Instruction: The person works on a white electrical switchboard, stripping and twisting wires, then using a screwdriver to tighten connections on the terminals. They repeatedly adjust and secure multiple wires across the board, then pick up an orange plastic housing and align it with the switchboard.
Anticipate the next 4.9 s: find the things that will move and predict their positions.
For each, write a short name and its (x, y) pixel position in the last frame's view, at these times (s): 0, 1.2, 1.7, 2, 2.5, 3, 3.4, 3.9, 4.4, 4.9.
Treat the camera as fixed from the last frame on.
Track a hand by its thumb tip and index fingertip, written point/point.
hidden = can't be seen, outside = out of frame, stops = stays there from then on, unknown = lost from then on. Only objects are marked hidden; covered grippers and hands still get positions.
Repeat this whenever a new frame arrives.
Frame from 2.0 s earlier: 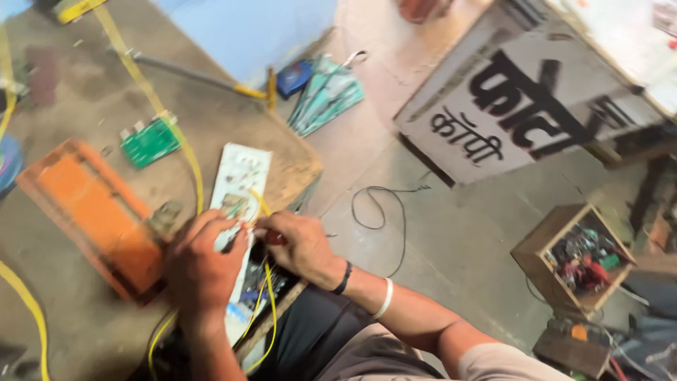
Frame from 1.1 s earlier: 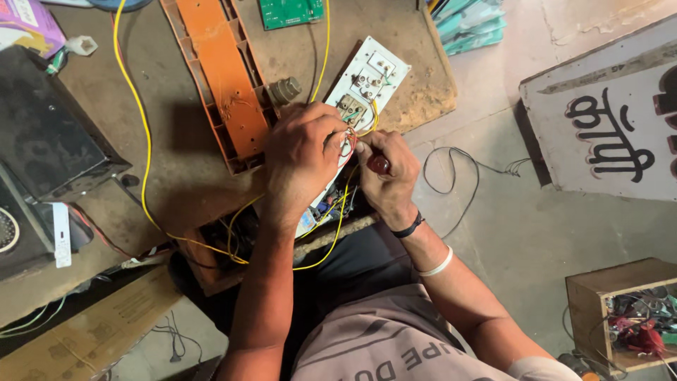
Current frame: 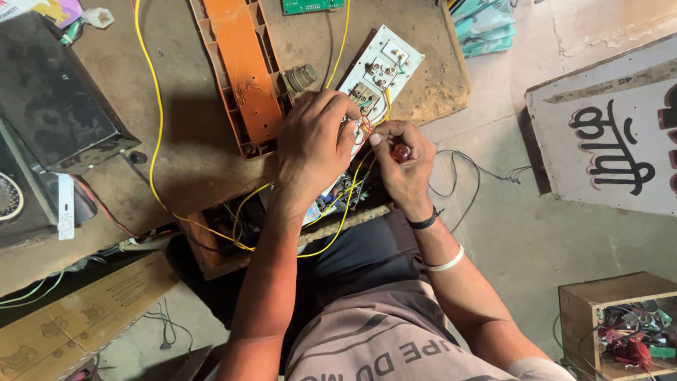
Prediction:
red-handled screwdriver: (400, 152) (420, 189) (428, 187) (412, 176) (410, 189) (409, 187) (423, 201) (405, 191) (418, 164) (406, 155)
bunch of yellow and red wire leads: (371, 128) (383, 160) (383, 169) (390, 167) (377, 167) (381, 167) (383, 164) (385, 148) (385, 131) (376, 130)
left hand: (352, 125)/(352, 113) (382, 175)/(374, 168) (383, 192)/(375, 186) (383, 176)/(377, 171) (366, 180)/(365, 178) (369, 178)/(371, 175) (372, 175)/(366, 176) (377, 155)/(370, 156) (386, 167)/(381, 135) (370, 173)/(373, 134)
right hand: (376, 134)/(382, 133) (395, 181)/(389, 163) (405, 190)/(387, 175) (399, 182)/(400, 173) (397, 181)/(386, 157) (386, 181)/(389, 172) (391, 160)/(387, 183) (379, 171)/(389, 151) (389, 155)/(391, 128) (372, 154)/(376, 122)

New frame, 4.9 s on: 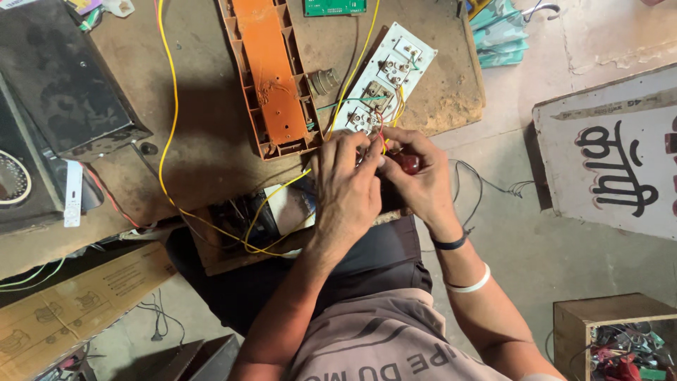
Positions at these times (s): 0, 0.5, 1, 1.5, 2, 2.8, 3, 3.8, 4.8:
white electrical switchboard: (376, 99) (378, 97) (386, 93) (389, 86) (392, 83) (395, 84) (397, 85) (400, 99) (400, 99)
red-handled screwdriver: (408, 163) (408, 158) (404, 157) (422, 141) (424, 137) (414, 141) (422, 144) (444, 203) (442, 201)
bunch of yellow and red wire leads: (383, 138) (383, 126) (388, 129) (400, 113) (402, 110) (403, 107) (403, 109) (399, 157) (399, 189)
left hand: (374, 177)/(380, 141) (388, 144)/(379, 127) (372, 120)/(368, 84) (375, 117)/(388, 88) (383, 117)/(386, 100) (387, 112)/(392, 100) (388, 112)/(389, 100) (412, 174)/(405, 164) (388, 209)/(395, 192)
right hand: (377, 160)/(383, 131) (390, 143)/(393, 128) (388, 137)/(395, 130) (405, 122)/(411, 119) (404, 119)/(409, 115) (401, 121)/(411, 112) (403, 125)/(410, 119) (416, 188)/(420, 159) (410, 202)/(411, 201)

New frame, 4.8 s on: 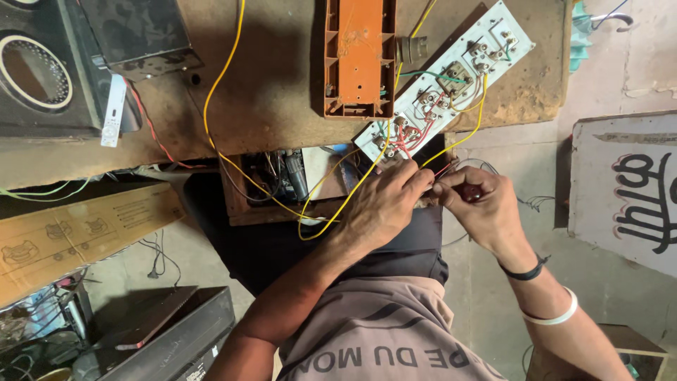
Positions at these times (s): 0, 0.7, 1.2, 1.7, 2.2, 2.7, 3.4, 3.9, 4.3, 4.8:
red-handled screwdriver: (470, 194) (467, 219) (475, 210) (489, 196) (486, 201) (485, 200) (474, 214) (475, 226) (477, 234) hidden
bunch of yellow and red wire leads: (432, 174) (430, 176) (442, 176) (444, 177) (445, 175) (447, 177) (443, 176) (445, 175) (439, 178) (454, 175)
left hand: (417, 190)/(428, 176) (425, 188)/(428, 178) (427, 191)/(437, 176) (441, 190)/(443, 180) (441, 189)/(439, 180) (442, 189)/(442, 178) (449, 186)/(447, 177) (447, 184)/(450, 174) (432, 194)/(452, 183) (443, 185)/(457, 176)
right hand: (438, 188)/(439, 188) (442, 187)/(439, 187) (446, 190)/(452, 181) (458, 180)/(451, 185) (452, 186)/(455, 173) (458, 181)/(464, 175) (453, 184)/(464, 186) (456, 185)/(464, 181) (457, 189)/(449, 194) (467, 189)/(475, 177)

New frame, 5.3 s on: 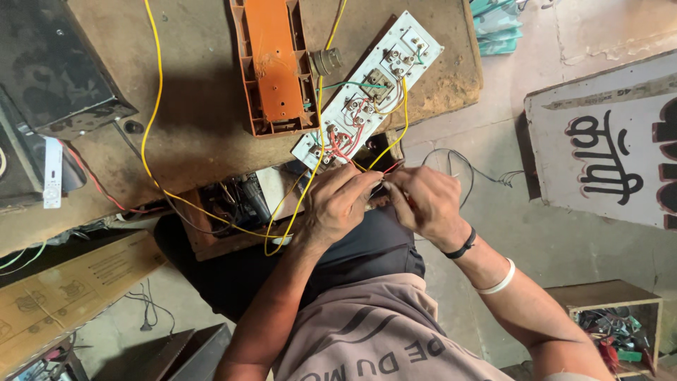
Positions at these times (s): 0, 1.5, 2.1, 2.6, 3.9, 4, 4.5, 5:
red-handled screwdriver: hidden hidden hidden hidden (419, 200) (414, 201) (367, 206) (367, 206)
bunch of yellow and red wire leads: (377, 171) (370, 171) (371, 172) (368, 166) (360, 167) (360, 166) (357, 167) (353, 172)
left hand: (372, 184)/(377, 173) (368, 184)/(372, 177) (366, 183)/(368, 175) (368, 177)/(374, 167) (362, 173)/(355, 168) (358, 167)/(354, 165) (357, 166)/(356, 159) (351, 185)/(351, 176)
right hand: (389, 182)/(392, 175) (382, 189)/(382, 183) (385, 194)/(387, 185) (384, 185)/(384, 182) (496, 186)/(484, 188) (483, 198)/(472, 199) (372, 240)/(377, 245) (381, 226)/(394, 227)

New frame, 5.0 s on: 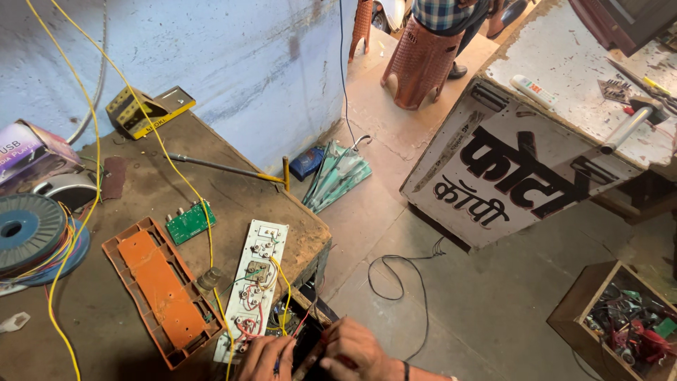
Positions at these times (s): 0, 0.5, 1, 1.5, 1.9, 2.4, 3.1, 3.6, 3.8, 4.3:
white electrical switchboard: (254, 290) (254, 290) (254, 290) (254, 290) (254, 290) (239, 270) stops
red-handled screwdriver: (315, 352) (312, 340) (303, 341) stops
bunch of yellow and red wire leads: (287, 332) (288, 322) (277, 299) (286, 292) (277, 293) (267, 283) (256, 279) stops
left hand: (291, 343)/(287, 336) (297, 327)/(288, 338) (292, 312)/(284, 306) (280, 302)/(275, 300) (264, 303)/(255, 297) (245, 296)/(242, 275) (241, 284)/(239, 277) (241, 286)/(240, 276) (241, 288)/(238, 276) (244, 289)/(228, 269)
right hand: (321, 362)/(332, 355) (324, 353)/(325, 336) (291, 317)/(284, 301) (292, 304)/(292, 299) (286, 301)/(287, 296) (277, 287)/(279, 282) (266, 284)/(267, 279) (260, 284)/(262, 283) (260, 281)/(263, 281) (266, 285)/(258, 277)

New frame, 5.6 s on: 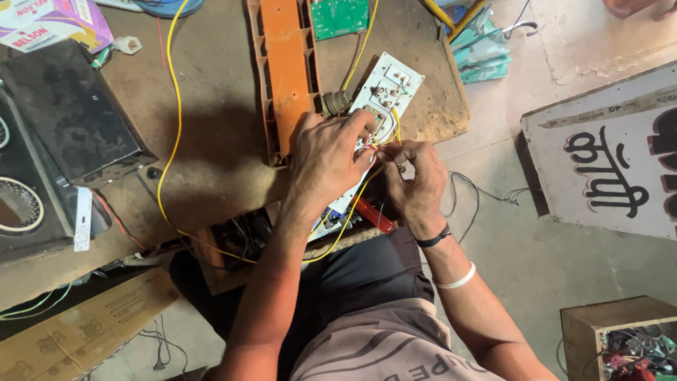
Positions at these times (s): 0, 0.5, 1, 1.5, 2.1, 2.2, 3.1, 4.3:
red-handled screwdriver: (371, 213) (371, 213) (371, 213) (384, 208) (463, 145) (455, 141) (436, 118) (402, 135)
bunch of yellow and red wire leads: (377, 146) (377, 149) (385, 158) (383, 161) stops
left hand: (375, 153)/(370, 126) (377, 160)/(372, 125) (376, 150)/(366, 126) (377, 151)/(367, 128) (381, 158)/(375, 139) (380, 158)/(374, 141) (375, 156)/(366, 139) (375, 157)/(367, 139)
right hand: (383, 155)/(401, 156) (382, 154)/(401, 139) (394, 178)/(401, 171) (391, 221)/(395, 202) (504, 143)/(516, 118) (488, 141)/(498, 117) (464, 116)/(469, 62) (387, 160)/(385, 87)

